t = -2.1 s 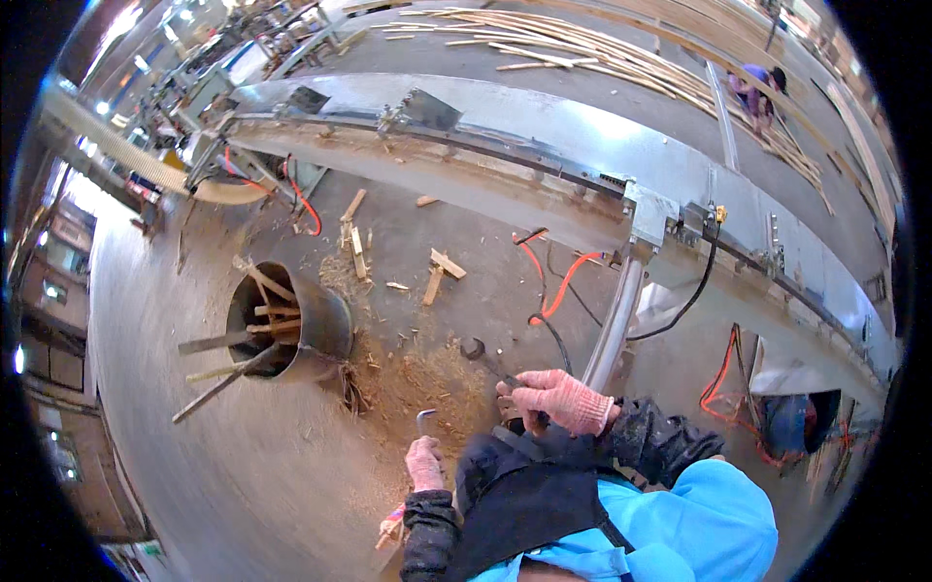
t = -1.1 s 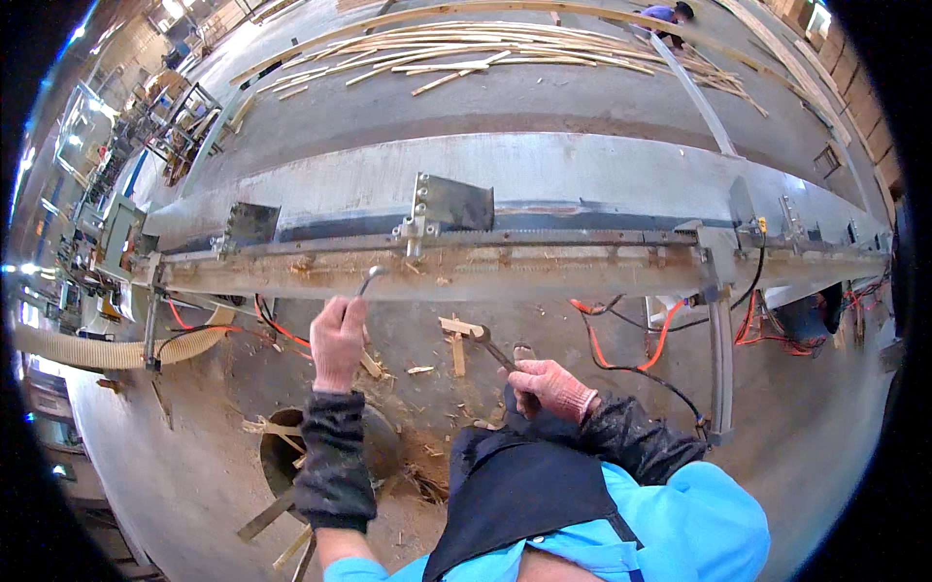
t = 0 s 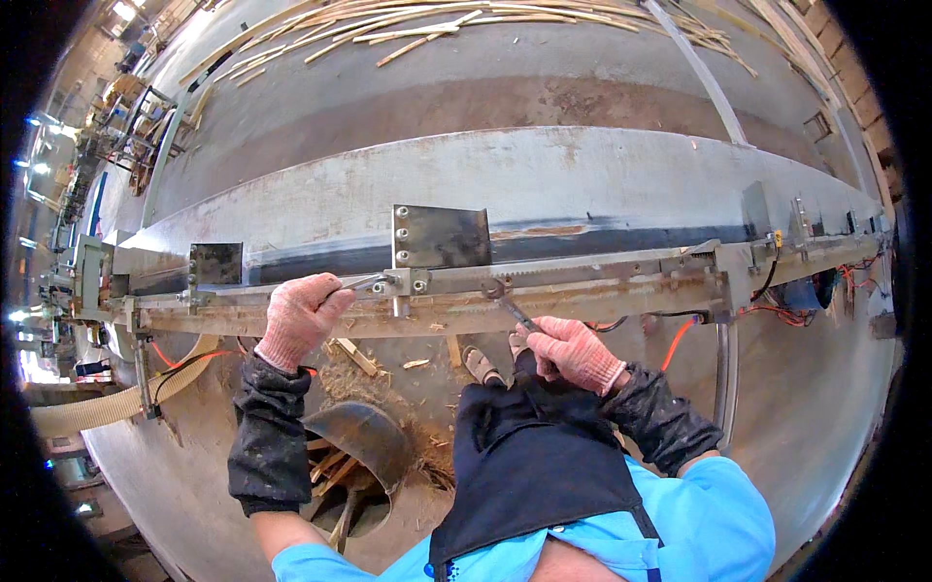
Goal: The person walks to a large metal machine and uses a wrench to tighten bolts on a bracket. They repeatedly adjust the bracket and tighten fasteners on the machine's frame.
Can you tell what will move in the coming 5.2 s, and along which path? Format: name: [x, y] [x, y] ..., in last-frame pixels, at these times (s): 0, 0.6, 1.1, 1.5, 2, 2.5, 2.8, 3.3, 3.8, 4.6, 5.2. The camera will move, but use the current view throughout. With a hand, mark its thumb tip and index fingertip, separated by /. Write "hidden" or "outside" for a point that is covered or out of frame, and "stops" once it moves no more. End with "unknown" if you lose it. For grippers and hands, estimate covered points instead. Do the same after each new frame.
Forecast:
open-end wrench: [517, 313] [514, 235] [494, 234] [495, 241] [500, 228] [541, 255] [521, 254] [500, 232] stops
L-shaped hex key: [354, 285] [362, 274] [351, 272] [359, 277] [378, 381] [384, 330] [388, 277] [378, 289] [367, 298] [346, 313] [337, 324]
left hand: [349, 296]/[338, 299] [360, 286]/[328, 306] [360, 277]/[326, 302] [361, 284]/[325, 307] [385, 421]/[379, 431] [371, 382]/[360, 361] [394, 298]/[382, 285] [386, 310]/[391, 312] [377, 319]/[386, 318] [354, 335]/[365, 332] [358, 333]/[355, 336]
right hand: [529, 335]/[522, 343] [535, 261]/[536, 253] [513, 262]/[516, 255] [515, 266]/[518, 263] [519, 253]/[523, 250] [548, 276]/[549, 271] [536, 275]/[538, 269] [519, 247]/[520, 242] [519, 242]/[515, 237] [521, 252]/[515, 246] [529, 252]/[517, 237]

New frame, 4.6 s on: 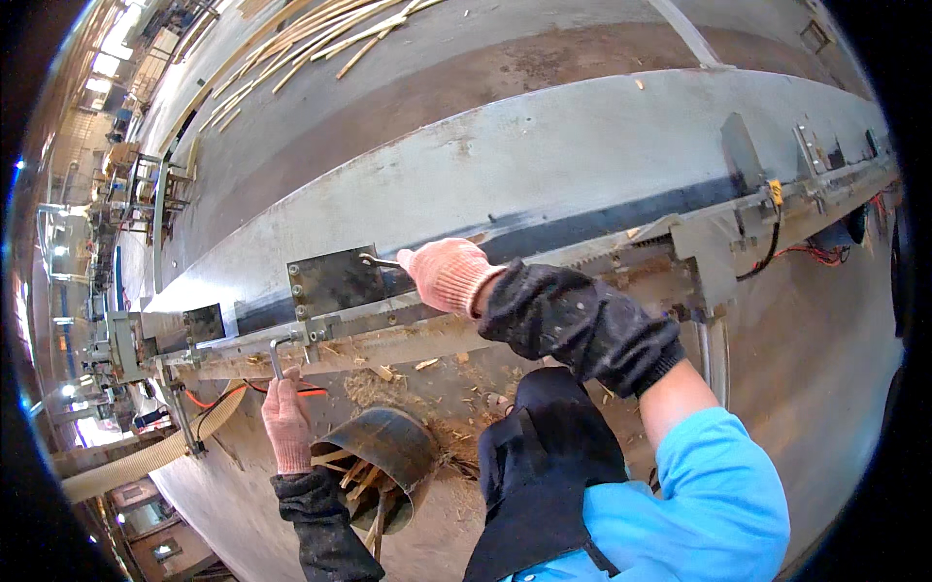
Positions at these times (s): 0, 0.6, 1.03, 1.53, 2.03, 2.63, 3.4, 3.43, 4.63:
open-end wrench: [389, 263] [388, 258] [392, 263] [403, 258] [417, 207] [411, 320] [257, 353] [254, 352] [241, 355]
L-shaped hex key: [275, 361] [273, 370] [274, 370] [287, 363] [291, 338] [294, 323] [183, 365] stops
left hand: [283, 379]/[297, 373] [288, 376]/[292, 376] [285, 372]/[275, 369] [270, 352]/[260, 339] [280, 334]/[270, 334] [296, 333]/[291, 330] [181, 370]/[186, 373] [182, 370]/[188, 372] [184, 368]/[186, 364]
right hand: [422, 275]/[421, 267] [430, 274]/[418, 259] [430, 276]/[421, 261] [431, 272]/[419, 248] [445, 226]/[433, 202] [428, 362]/[423, 322] [270, 378]/[260, 352] [265, 376]/[256, 350] [247, 375]/[245, 354]

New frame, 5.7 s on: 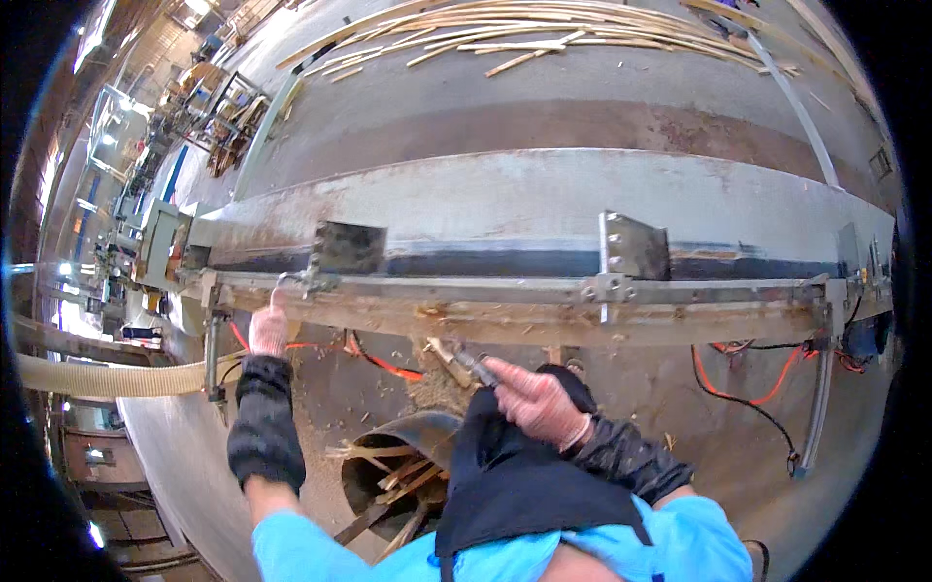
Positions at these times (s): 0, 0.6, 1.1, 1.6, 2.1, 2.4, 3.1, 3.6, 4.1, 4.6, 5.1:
open-end wrench: [478, 371] [521, 369] [399, 252] [403, 235] [443, 226] [450, 226] hidden hidden hidden hidden hidden
L-shaped hex key: [275, 290] [294, 288] [318, 308] [333, 318] [299, 281] stops
left hand: [285, 288]/[291, 302] [316, 295]/[319, 317] [314, 268]/[311, 265] [313, 263]/[313, 262] [310, 297]/[304, 289] [311, 294]/[305, 288] [309, 289]/[320, 296] [307, 285]/[316, 295] [311, 280]/[319, 287] stops
right hand: [506, 385]/[495, 356] [541, 392]/[532, 367] [434, 268]/[434, 259] [428, 252]/[427, 243] [460, 238]/[463, 237] [478, 229]/[478, 222] [359, 221]/[369, 225] stops

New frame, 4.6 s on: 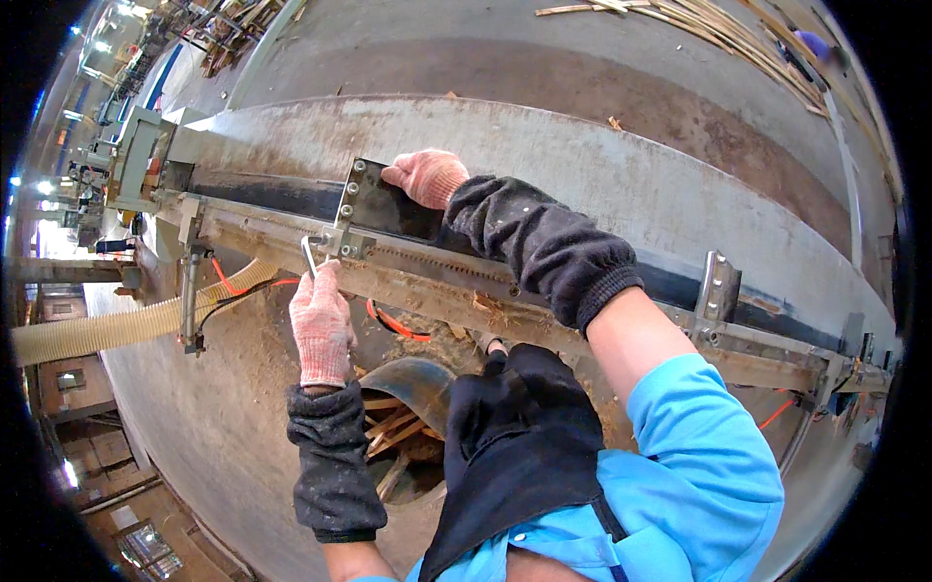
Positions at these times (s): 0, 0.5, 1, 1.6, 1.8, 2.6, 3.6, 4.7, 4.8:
open-end wrench: hidden hidden hidden hidden hidden [514, 209] [516, 216] [503, 321] [481, 361]
L-shaped hex key: [309, 258] [308, 256] [296, 258] [288, 258] [292, 267] [277, 244] [283, 238] [279, 271] [310, 307]
left hand: [327, 265]/[340, 271] [324, 266]/[338, 270] [306, 273]/[296, 269] [284, 259]/[270, 250] [282, 253]/[272, 248] [288, 245]/[279, 257] [286, 240]/[275, 250] [283, 289]/[294, 291] [317, 325]/[331, 328]
right hand: [384, 172]/[399, 177] [381, 172]/[396, 180] [385, 173]/[398, 177] [384, 175]/[401, 181] [387, 180]/[403, 185] [550, 215]/[548, 204] [546, 237]/[542, 224] [489, 355]/[492, 332] [471, 379]/[473, 365]

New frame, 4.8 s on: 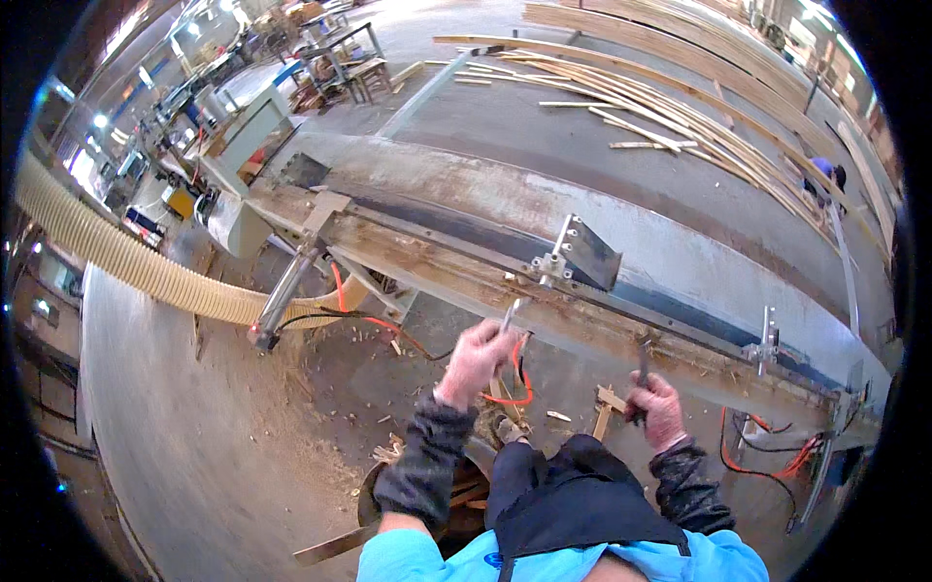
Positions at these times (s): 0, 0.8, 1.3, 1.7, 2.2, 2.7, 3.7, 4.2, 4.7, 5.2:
open-end wrench: [642, 375] [631, 483] [653, 474] [551, 433] [461, 360] [440, 343] [332, 263] [330, 264] [340, 266] [342, 254]
L-shaped hex key: [508, 319] [608, 485] [629, 455] [510, 430] [420, 354] [356, 307] [258, 184] [257, 183] [261, 181] [257, 188]
left hand: [515, 335]/[519, 343] [619, 472]/[621, 473] [635, 456]/[637, 456] [518, 449]/[517, 441] [423, 369]/[430, 367] [363, 318]/[369, 319] [257, 188]/[257, 196] [256, 185]/[257, 189] [260, 180]/[249, 199] [256, 192]/[255, 211]
right hand: [634, 391]/[632, 383] [631, 492]/[629, 481] [650, 489]/[645, 477] [564, 450]/[554, 442] [476, 378]/[466, 374] [458, 356]/[448, 355] [335, 269]/[338, 271] [329, 270]/[331, 271] [341, 273]/[342, 275] [347, 261]/[345, 262]

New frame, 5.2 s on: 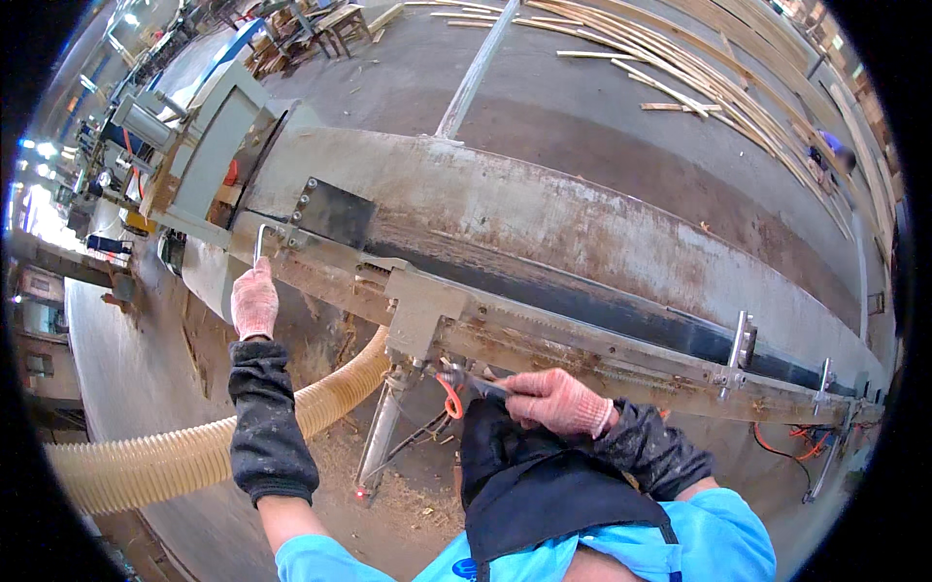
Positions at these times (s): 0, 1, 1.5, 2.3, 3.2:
open-end wrench: [488, 387] [385, 202] [388, 214] [502, 251] [561, 313]
left hand: [263, 255]/[266, 280] [272, 259]/[274, 280] [268, 257]/[273, 281] [256, 242]/[247, 248] [213, 242]/[212, 235]
right hand: [509, 406]/[493, 395] [403, 220]/[403, 215] [412, 230]/[412, 223] [507, 275]/[503, 261] [552, 352]/[550, 324]

